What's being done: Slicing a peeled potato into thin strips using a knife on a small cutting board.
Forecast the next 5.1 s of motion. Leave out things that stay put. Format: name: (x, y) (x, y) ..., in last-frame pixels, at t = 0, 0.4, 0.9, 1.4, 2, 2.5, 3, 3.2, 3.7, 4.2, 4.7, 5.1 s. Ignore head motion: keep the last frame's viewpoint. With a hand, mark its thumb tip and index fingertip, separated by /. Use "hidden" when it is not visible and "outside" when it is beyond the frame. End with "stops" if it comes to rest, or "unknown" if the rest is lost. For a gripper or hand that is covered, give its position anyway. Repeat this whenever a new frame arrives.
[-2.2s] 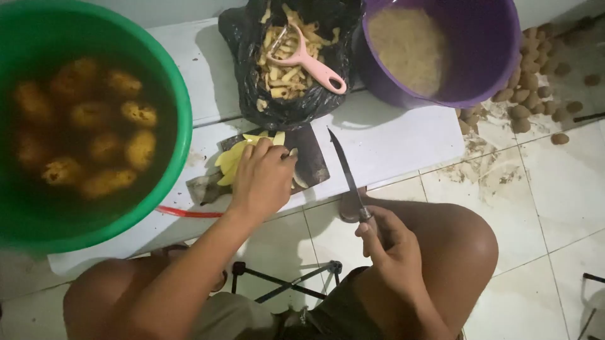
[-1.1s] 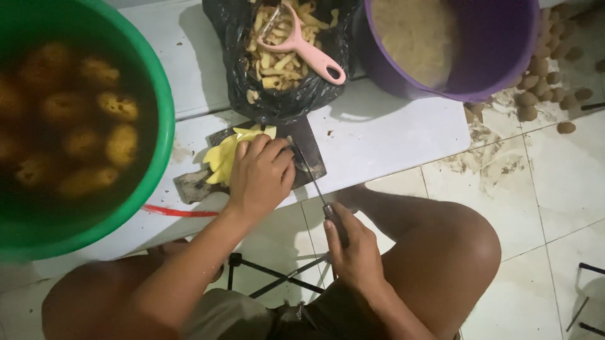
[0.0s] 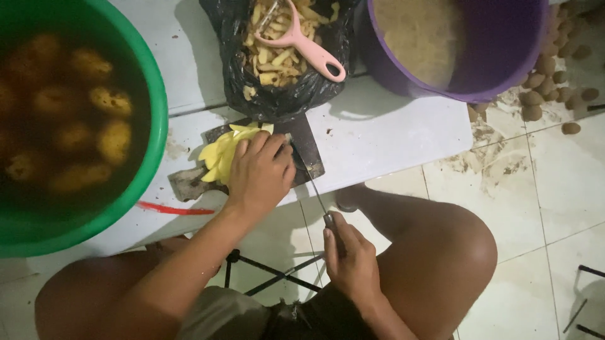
kitchen knife with dark handle: (320, 200) (316, 196) (313, 196) (312, 195) (316, 198) (312, 197) (308, 197) (307, 197) (303, 195) (317, 195) (304, 198) (302, 196)
left hand: (288, 156)/(289, 150) (285, 155)/(288, 150) (285, 155)/(285, 153) (285, 156)/(285, 153) (285, 156)/(287, 146) (283, 158)/(285, 148) (284, 160)/(283, 153) (285, 158)/(285, 151) (281, 158)/(280, 160) (285, 155)/(285, 156) (282, 159)/(280, 160) (282, 159)/(278, 165)
right hand: (328, 233)/(329, 215) (324, 227)/(324, 207) (318, 225)/(320, 207) (318, 224)/(319, 204) (322, 229)/(322, 211) (319, 230)/(320, 211) (313, 229)/(316, 209) (311, 228)/(314, 208) (305, 226)/(309, 205) (319, 227)/(325, 210) (307, 232)/(312, 212) (304, 228)/(308, 207)

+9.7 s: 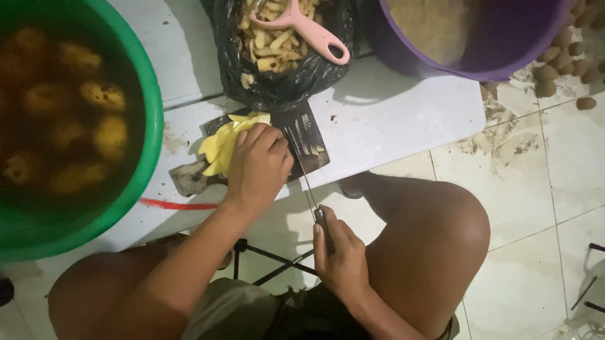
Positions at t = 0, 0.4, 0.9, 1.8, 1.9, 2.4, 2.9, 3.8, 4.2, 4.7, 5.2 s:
kitchen knife with dark handle: (312, 195) (312, 192) (308, 192) (319, 190) (319, 189) (331, 189) (320, 194) (334, 187) (330, 189) stops
stack of yellow potato slices: (227, 144) (225, 143) (227, 144) (227, 145) (225, 144) (254, 147) (246, 148) (248, 140) (232, 144) stops
single thin potato slice: hidden hidden hidden hidden hidden hidden (274, 168) (288, 163) (284, 144) stops
left hand: (283, 146)/(283, 148) (283, 148)/(284, 148) (281, 150)/(280, 151) (277, 149)/(280, 153) (279, 149)/(283, 141) (267, 162)/(283, 134) (253, 171)/(262, 159) (276, 164)/(281, 165) (279, 153)/(283, 150) (289, 144)/(276, 145) (286, 161)/(283, 156)
right hand: (319, 229)/(320, 209) (319, 226)/(320, 207) (313, 225)/(315, 204) (326, 226)/(330, 203) (326, 225)/(331, 202) (337, 223)/(341, 199) (329, 220)/(329, 201) (342, 217)/(343, 195) (341, 220)/(339, 198) stops

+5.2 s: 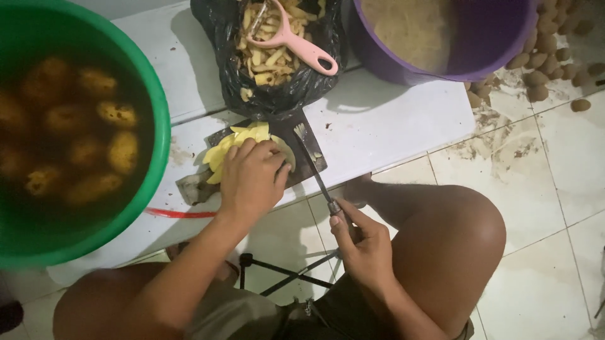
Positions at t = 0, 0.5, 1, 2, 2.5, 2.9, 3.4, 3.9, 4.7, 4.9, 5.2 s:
kitchen knife with dark handle: (325, 192) (321, 194) (310, 189) (315, 195) (311, 195) (311, 194) (315, 199) (312, 198) (312, 193) (315, 196) (334, 195)
left hand: (285, 166)/(283, 162) (287, 163)/(285, 157) (287, 162)/(285, 155) (286, 156)/(287, 150) (285, 160)/(285, 152) (286, 157)/(287, 151) (285, 156)/(287, 151) (286, 160)/(287, 150) (286, 157)/(287, 149) (284, 155)/(286, 152) (284, 157)/(283, 158)
right hand: (335, 218)/(334, 201) (328, 221)/(329, 199) (315, 219)/(320, 194) (323, 226)/(324, 205) (318, 225)/(320, 203) (317, 225)/(320, 204) (322, 230)/(325, 208) (319, 229)/(322, 206) (316, 220)/(316, 202) (320, 225)/(323, 205) (344, 233)/(342, 221)

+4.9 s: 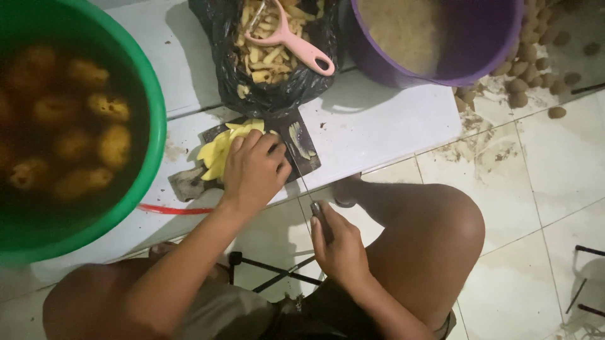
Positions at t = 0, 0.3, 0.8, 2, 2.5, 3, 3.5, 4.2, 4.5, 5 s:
kitchen knife with dark handle: (309, 194) (328, 194) (319, 193) (300, 186) (298, 183) (307, 196) (302, 191) stops
right hand: (314, 223)/(317, 202) (338, 230)/(335, 219) (324, 220)/(326, 194) (309, 219)/(303, 189) (308, 217)/(303, 187) (315, 230)/(312, 201) (311, 226)/(306, 196) (308, 223)/(305, 193) (310, 227)/(308, 199) (307, 228)/(306, 199)

